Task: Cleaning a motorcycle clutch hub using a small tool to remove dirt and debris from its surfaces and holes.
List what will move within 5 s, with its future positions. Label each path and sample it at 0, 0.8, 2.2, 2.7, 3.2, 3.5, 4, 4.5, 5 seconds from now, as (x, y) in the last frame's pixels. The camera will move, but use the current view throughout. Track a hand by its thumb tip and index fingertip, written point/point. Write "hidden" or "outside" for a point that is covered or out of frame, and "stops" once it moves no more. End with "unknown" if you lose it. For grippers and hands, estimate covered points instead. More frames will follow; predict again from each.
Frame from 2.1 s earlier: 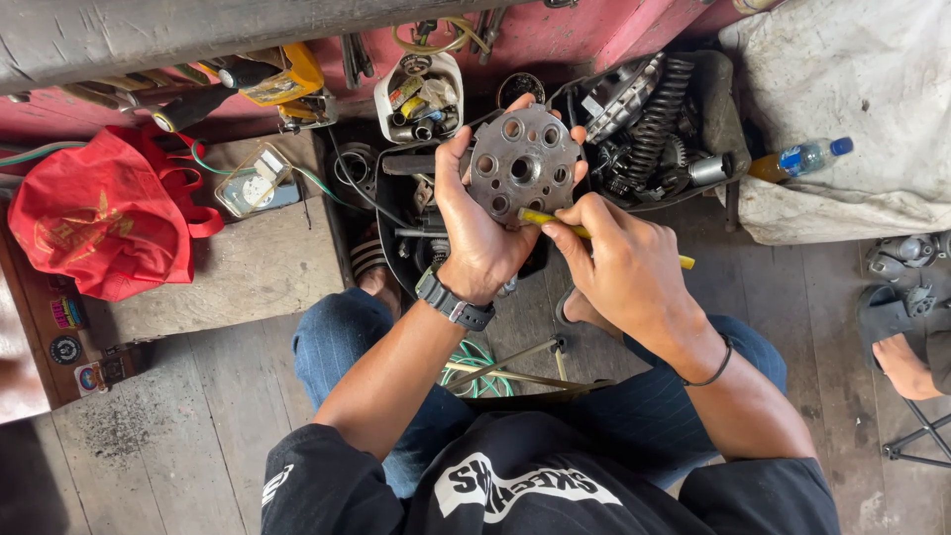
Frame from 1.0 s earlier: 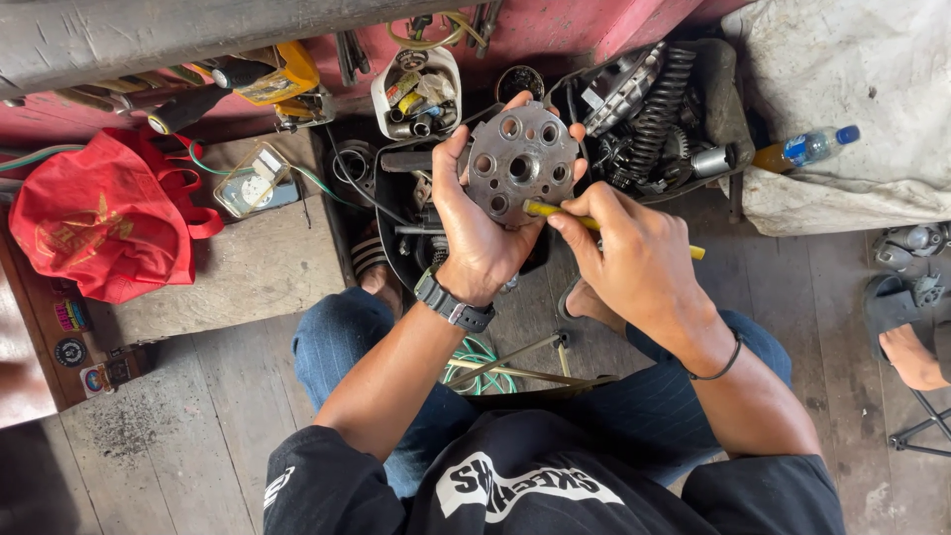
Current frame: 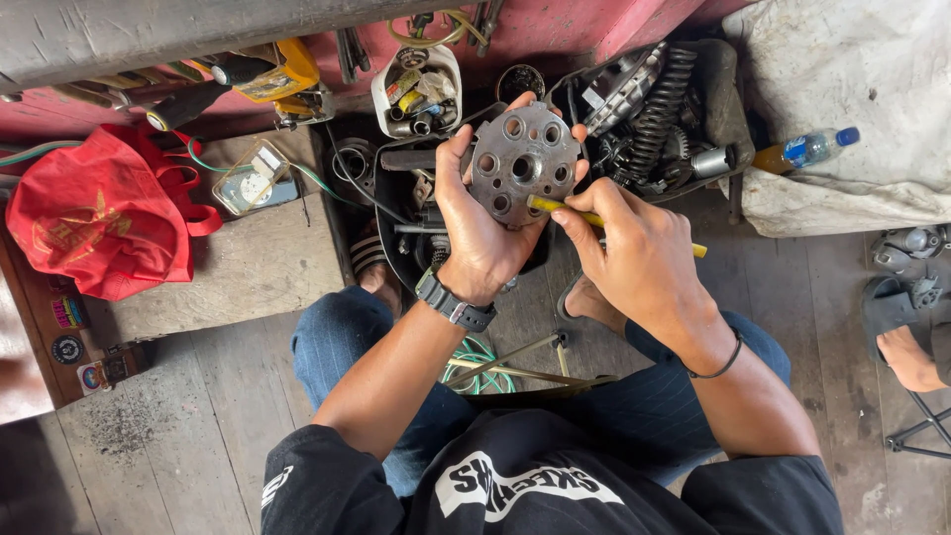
thin yellow cleaning tool: (591, 218) (583, 225) (590, 219) (582, 229) (592, 221) (606, 210) (623, 189) (596, 217) (586, 226)
right hand: (562, 214)/(584, 212) (557, 221)/(578, 222) (561, 216)/(583, 216) (557, 224)/(580, 225) (560, 217)/(582, 216) (569, 207)/(595, 203) (580, 196)/(613, 192) (554, 221)/(593, 214) (550, 226)/(581, 221)

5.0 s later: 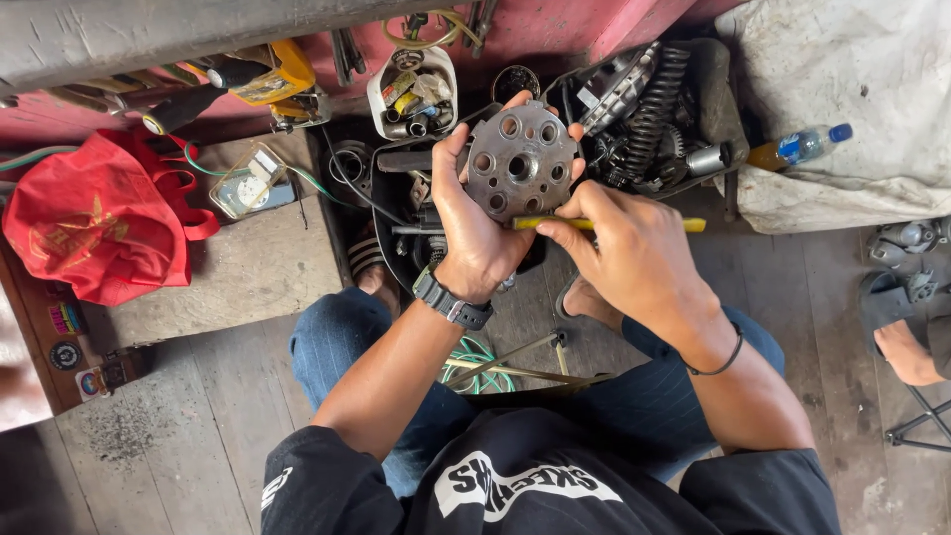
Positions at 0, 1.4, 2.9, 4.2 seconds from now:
round metal clutch hub with holes: (520, 163) (543, 177) (565, 196) (558, 190)
thin yellow cleaning tool: (581, 223) (630, 163) (649, 163) (629, 179)
left hand: (461, 126)/(529, 97) (501, 130)/(569, 116) (541, 141)/(604, 145) (529, 135)/(592, 134)
right hand: (546, 223)/(576, 218) (572, 171)/(619, 167) (591, 174)/(640, 170) (575, 191)/(620, 184)

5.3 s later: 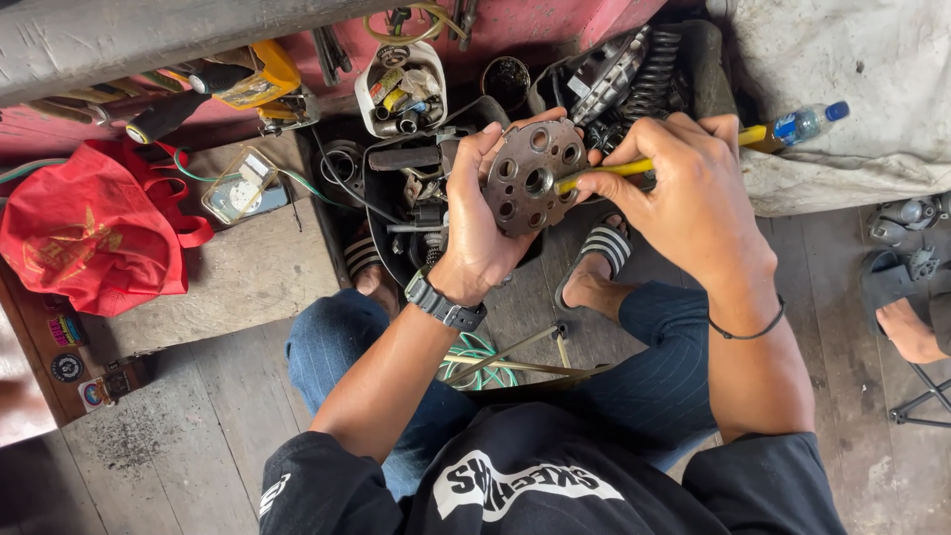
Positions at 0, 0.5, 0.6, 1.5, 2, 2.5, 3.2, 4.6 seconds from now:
thin yellow cleaning tool: (630, 168) (632, 165) (633, 162) (614, 169) (613, 170) (613, 170) (611, 169) (563, 210)
right hand: (574, 184)/(620, 174) (578, 176)/(623, 168) (581, 170)/(625, 163) (582, 156)/(603, 159) (582, 157)/(604, 163) (583, 156)/(603, 162) (582, 156)/(603, 162) (533, 203)/(559, 204)

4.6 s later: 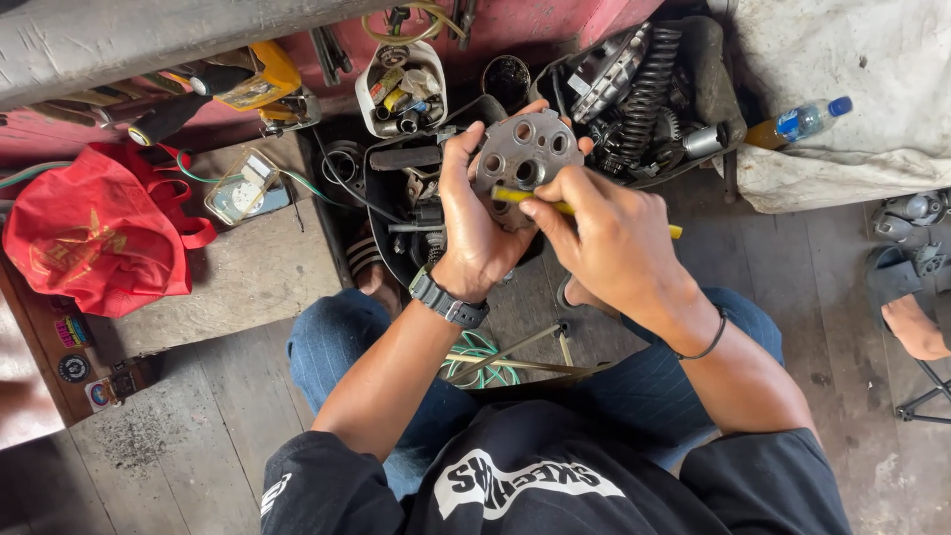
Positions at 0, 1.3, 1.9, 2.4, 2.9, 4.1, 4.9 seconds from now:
round metal clutch hub with holes: (528, 168) (526, 167) (509, 170) (481, 151) (458, 136) (460, 128) (460, 128)
left hand: (477, 125)/(545, 104) (475, 124)/(542, 106) (453, 128)/(523, 95) (423, 115)/(486, 83) (391, 94)/(457, 53) stops
right hand: (532, 200)/(558, 201) (541, 193)/(563, 191) (515, 202)/(541, 188) unknown

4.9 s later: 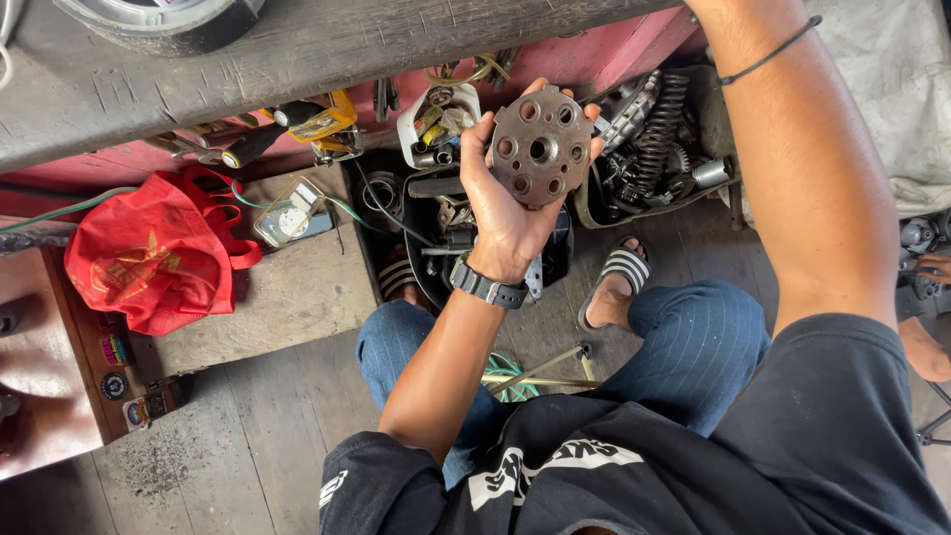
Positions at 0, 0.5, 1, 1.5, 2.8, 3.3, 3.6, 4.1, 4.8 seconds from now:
thin yellow cleaning tool: hidden hidden (607, 168) (595, 187) (597, 184) (572, 206) (581, 196) stops
left hand: (491, 117)/(542, 87) (476, 114)/(530, 82) (497, 109)/(556, 72) (486, 111)/(547, 72) (484, 118)/(541, 79) stops

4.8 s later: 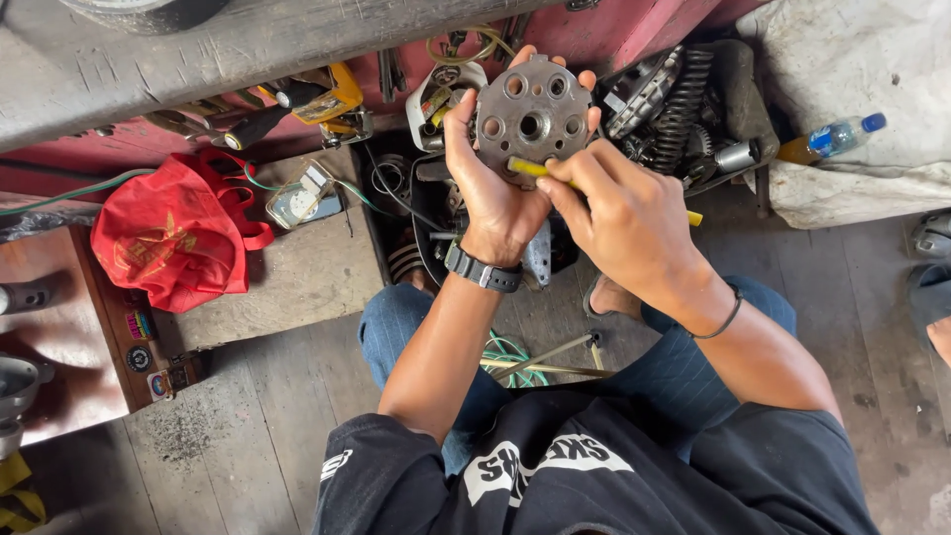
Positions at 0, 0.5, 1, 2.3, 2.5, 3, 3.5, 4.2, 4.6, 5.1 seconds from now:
thin yellow cleaning tool: (569, 180) (589, 167) (602, 159) (580, 181) (588, 168) (590, 169) (573, 180) (602, 160) (589, 171) (572, 183)
left hand: (471, 93)/(532, 54) (465, 96)/(526, 52) (469, 97)/(528, 55) (474, 103)/(527, 70) (469, 101)/(515, 80) (472, 100)/(525, 64) (472, 100)/(527, 62) (475, 100)/(531, 73) (474, 100)/(529, 62) (473, 97)/(529, 59)
right hand: (548, 175)/(568, 174) (557, 162)/(578, 161) (569, 154)/(586, 153) (556, 172)/(578, 173) (558, 165)/(578, 165) (561, 163)/(580, 163) (552, 173)/(571, 173) (573, 153)/(591, 149) (563, 165)/(581, 163) (550, 178)/(569, 176)

